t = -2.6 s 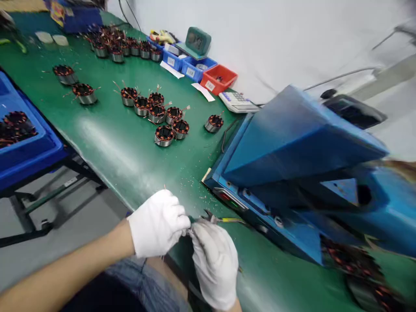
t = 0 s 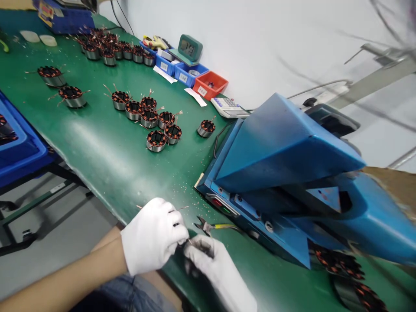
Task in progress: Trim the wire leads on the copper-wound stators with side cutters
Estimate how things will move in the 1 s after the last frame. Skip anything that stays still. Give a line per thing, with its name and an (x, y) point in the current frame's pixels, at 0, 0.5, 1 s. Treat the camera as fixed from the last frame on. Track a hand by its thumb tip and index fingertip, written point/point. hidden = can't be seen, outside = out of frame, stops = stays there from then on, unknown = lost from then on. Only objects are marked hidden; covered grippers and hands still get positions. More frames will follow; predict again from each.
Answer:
right hand: (186, 245)/(187, 255) (185, 241)/(186, 255) (189, 243)/(187, 266)

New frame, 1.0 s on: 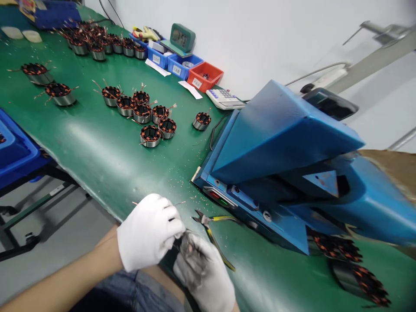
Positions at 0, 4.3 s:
left hand: (174, 228)/(176, 234) (177, 239)/(176, 242)
right hand: (186, 236)/(185, 259) (223, 236)/(220, 246)

